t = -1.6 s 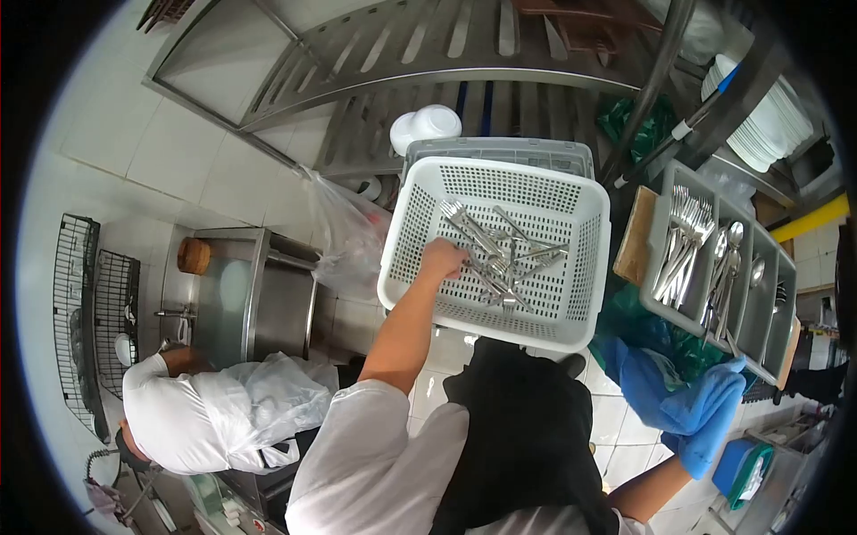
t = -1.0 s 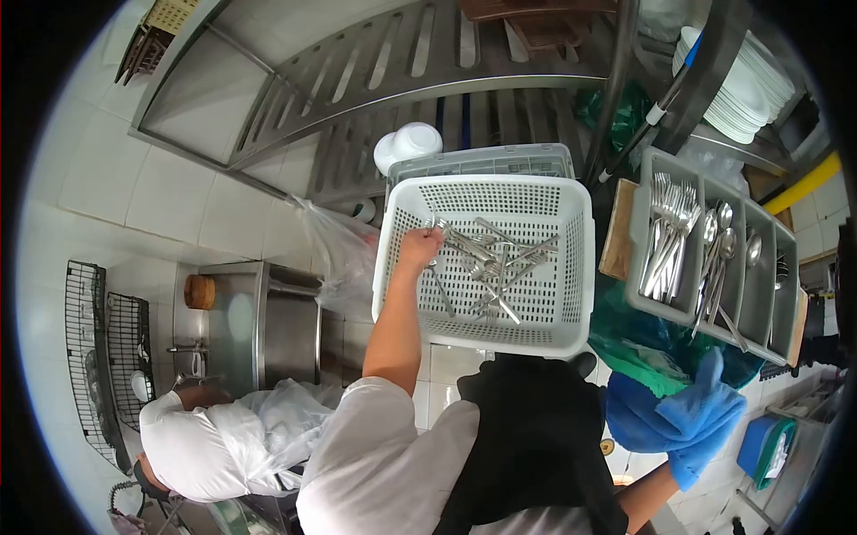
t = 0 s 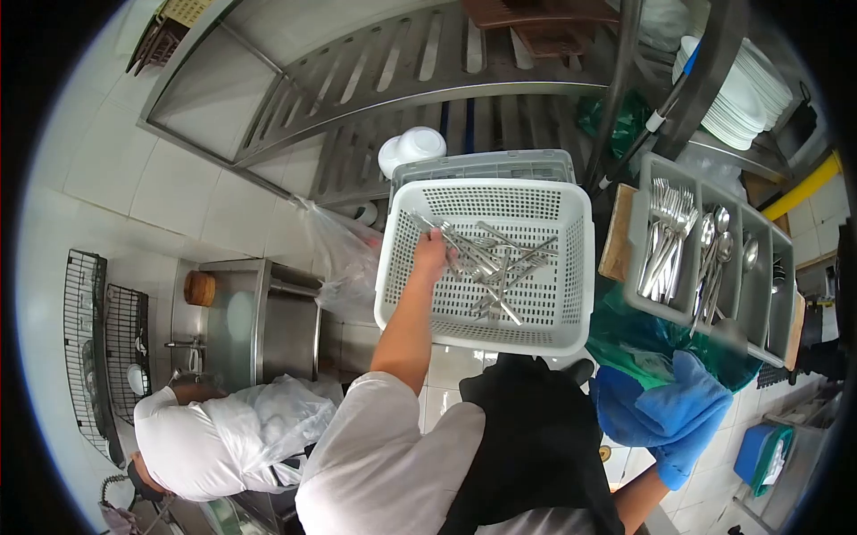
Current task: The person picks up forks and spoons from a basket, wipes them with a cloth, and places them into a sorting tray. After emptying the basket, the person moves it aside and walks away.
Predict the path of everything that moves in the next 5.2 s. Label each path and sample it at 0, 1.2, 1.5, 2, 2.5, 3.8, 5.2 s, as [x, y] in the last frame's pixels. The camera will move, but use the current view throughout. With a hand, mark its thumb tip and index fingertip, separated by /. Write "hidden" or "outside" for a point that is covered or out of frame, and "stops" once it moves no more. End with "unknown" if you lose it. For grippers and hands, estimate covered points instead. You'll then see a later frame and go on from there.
bunch of metal cutlery: [487, 262] [495, 260] [493, 263] [485, 260] [509, 259] [494, 256] [524, 277]
left hand: [439, 227]/[445, 233] [450, 202]/[446, 201] [453, 232]/[447, 245] [445, 222]/[444, 223] [508, 245]/[514, 240] [484, 214]/[479, 218] [540, 290]/[527, 274]

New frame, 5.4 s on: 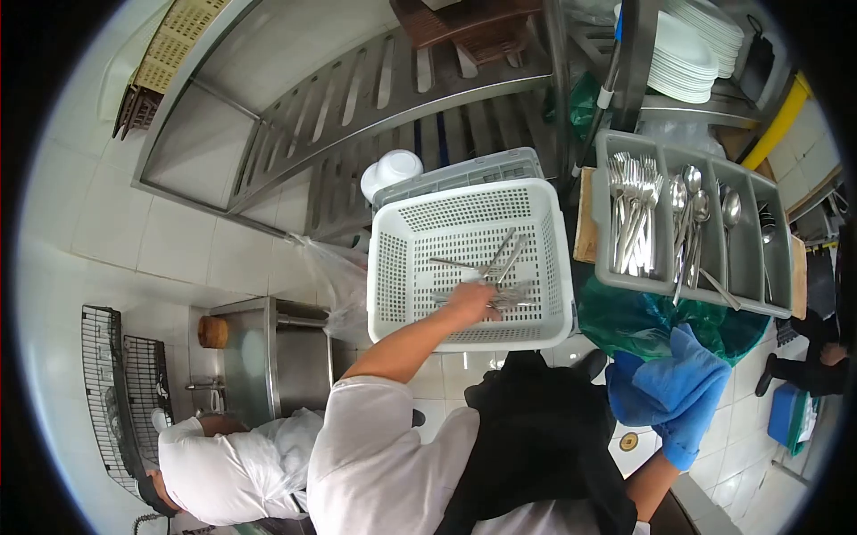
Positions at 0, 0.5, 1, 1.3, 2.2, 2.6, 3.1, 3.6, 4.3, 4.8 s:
blue cloth: [671, 388] [671, 381] [679, 380] [677, 384] [691, 401] [682, 390] [677, 385] [701, 402] [708, 410] [626, 438]
bunch of metal cutlery: [493, 289] [414, 226] [434, 251] [403, 241] [438, 241] [458, 257] [454, 253] [453, 239] [408, 268] [559, 411]
left hand: [499, 315]/[490, 295] [421, 224]/[419, 224] [435, 262]/[422, 259] [411, 249]/[411, 246] [438, 228]/[441, 230] [452, 260]/[458, 251] [441, 228]/[446, 233] [444, 218]/[447, 220] [428, 248]/[427, 242] [603, 403]/[601, 369]
right hand: [668, 362]/[678, 341] [672, 354]/[679, 337] [683, 344]/[691, 330] [678, 354]/[686, 335] [686, 366]/[699, 347] [681, 364]/[693, 342] [679, 362]/[691, 335] [685, 370]/[690, 359] [713, 381]/[719, 381] [612, 431]/[616, 405]

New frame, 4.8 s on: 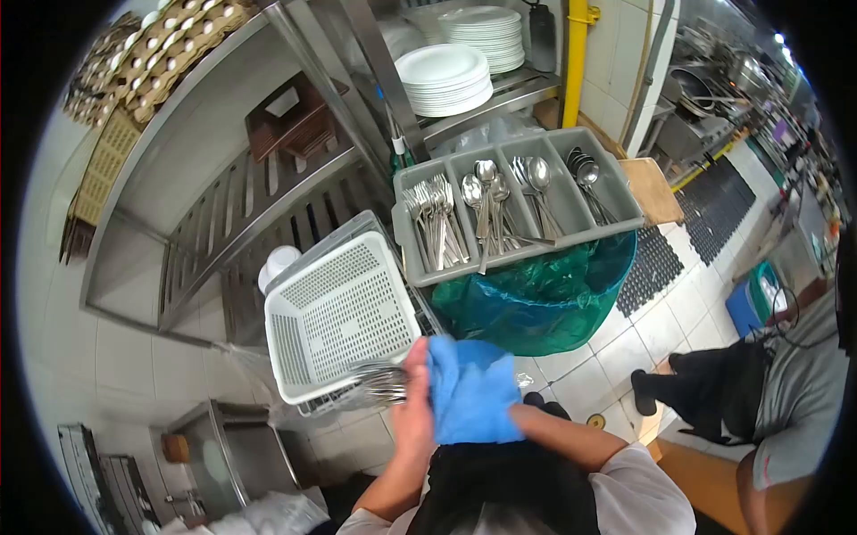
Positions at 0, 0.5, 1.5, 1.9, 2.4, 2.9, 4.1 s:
blue cloth: [471, 392] [541, 404] [427, 520] outside outside outside [489, 528]
bunch of metal cutlery: [386, 383] [483, 349] [387, 458] [408, 486] [416, 529] hidden [480, 504]
left hand: [418, 364]/[415, 342] [444, 429]/[426, 405] outside/[355, 528] outside/[360, 530] [385, 532]/[371, 519] outside [406, 499]/[408, 486]
right hand: [451, 389]/[442, 365] [508, 398]/[505, 379] [412, 488]/[413, 478] [454, 502]/[445, 499] outside outside [492, 526]/[475, 524]

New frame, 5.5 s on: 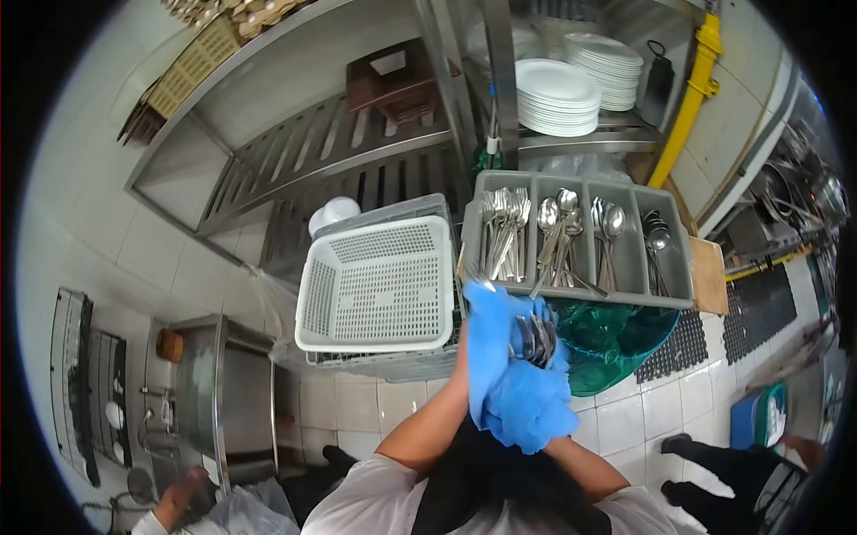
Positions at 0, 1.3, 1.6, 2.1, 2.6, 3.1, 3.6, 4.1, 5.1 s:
blue cloth: [516, 374] [519, 373] [510, 367] [522, 362] [516, 371] [510, 347] [514, 354] [512, 375] [499, 370]
bunch of metal cutlery: [537, 338] [561, 346] [520, 352] [539, 347] [536, 338] [535, 341] [559, 347] [538, 349] [530, 360]
metal fork: hidden hidden hidden hidden [509, 291] [505, 241] [499, 192] stops
left hand: [510, 311]/[512, 303] [518, 316]/[525, 315] [503, 297]/[512, 289] [517, 294]/[523, 282] [510, 302]/[509, 298] [510, 259]/[517, 261] [500, 261]/[517, 272] [507, 309]/[512, 302] [471, 295]/[481, 300]
right hand: [490, 397]/[500, 382] [485, 387]/[486, 377] [488, 390]/[491, 379] [504, 377]/[501, 369] [498, 376]/[498, 370] [493, 382]/[498, 380] [493, 384]/[503, 387] [497, 389]/[498, 380] [495, 380]/[501, 365]

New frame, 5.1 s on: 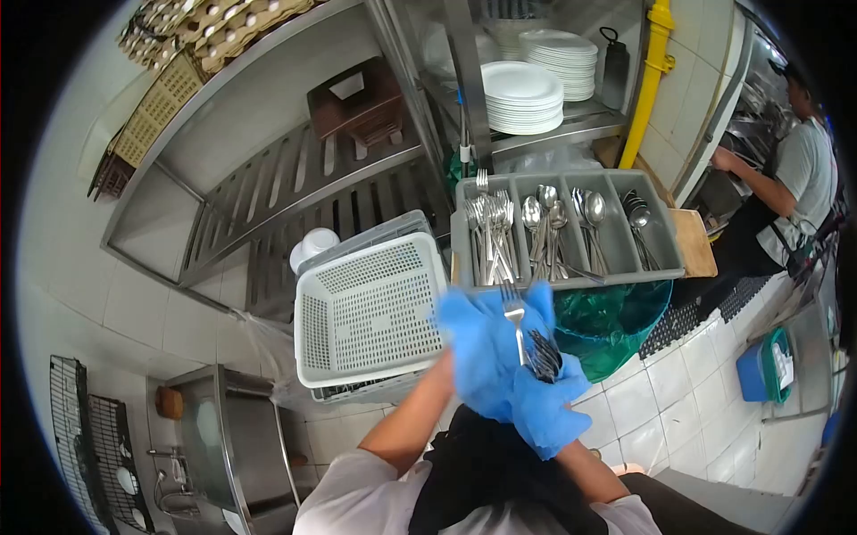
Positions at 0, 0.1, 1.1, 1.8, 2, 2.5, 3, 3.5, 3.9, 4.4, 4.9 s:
blue cloth: [516, 372] [526, 381] [521, 359] [534, 355] [494, 340] [496, 345] [530, 374] [521, 356] [538, 381] [528, 355] [531, 358]
bunch of metal cutlery: [544, 356] [530, 360] [571, 340] [523, 371] [555, 357] [551, 370] [557, 344] [564, 345] [562, 339] [518, 378] [532, 378]
metal fork: [517, 322] [499, 293] hidden hidden hidden hidden hidden hidden hidden hidden hidden
metal fork: hidden hidden hidden hidden [519, 324] [516, 332] [504, 272] [492, 221] hidden hidden hidden
left hand: [474, 304]/[485, 307] [497, 322]/[503, 323] [493, 289]/[511, 294] [483, 272]/[485, 270] [478, 279]/[491, 268] [466, 267]/[472, 268] [511, 315]/[520, 317] [499, 266]/[505, 268] [520, 330]/[526, 329] [501, 301]/[501, 289] [512, 307]/[510, 295]
right hand: [514, 382]/[516, 366] [498, 393]/[509, 373] [555, 378]/[563, 375] [528, 373]/[509, 360] [562, 365]/[524, 350] [531, 377]/[521, 369] [512, 399]/[523, 392] [515, 395]/[525, 389] [524, 399]/[530, 387] [512, 385]/[512, 373] [528, 369]/[524, 356]

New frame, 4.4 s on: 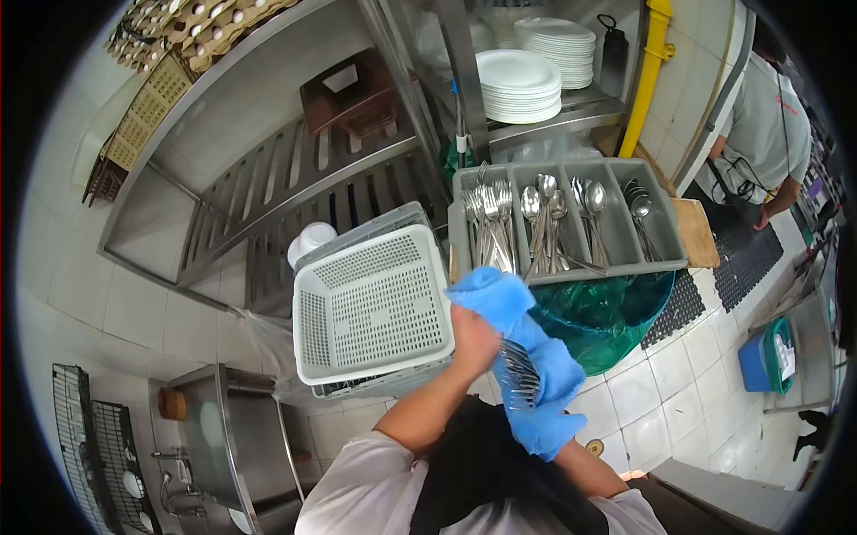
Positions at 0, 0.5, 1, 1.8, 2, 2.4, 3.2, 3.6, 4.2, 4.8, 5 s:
blue cloth: [529, 350] [533, 353] [530, 376] [518, 362] [519, 362] [532, 376] [493, 336] [506, 361] [535, 387] [523, 361] [520, 362]
bunch of metal cutlery: [520, 373] [533, 374] [545, 364] [554, 346] [564, 340] [553, 335] [549, 359] [539, 351] [553, 329] [571, 330] [568, 329]
metal fork: hidden hidden [500, 283] [494, 208] hidden hidden hidden hidden hidden hidden hidden
metal fork: hidden hidden hidden hidden hidden hidden [511, 331] [500, 332] [496, 277] [490, 215] hidden
left hand: [501, 295]/[500, 283] [512, 301]/[509, 289] [508, 318]/[515, 318] [482, 249]/[494, 259] [492, 271]/[506, 286] [524, 329]/[531, 321] [459, 257]/[478, 255] [484, 268]/[483, 254] [512, 336]/[520, 338] [497, 262]/[503, 257] [488, 258]/[491, 254]
right hand: [513, 380]/[513, 368] [529, 364]/[525, 351] [504, 389]/[513, 378] [514, 404]/[525, 388] [516, 400]/[526, 378] [505, 396]/[512, 378] [520, 388]/[515, 371] [505, 401]/[495, 395] [504, 389]/[509, 385] [520, 393]/[531, 382] [515, 392]/[529, 383]

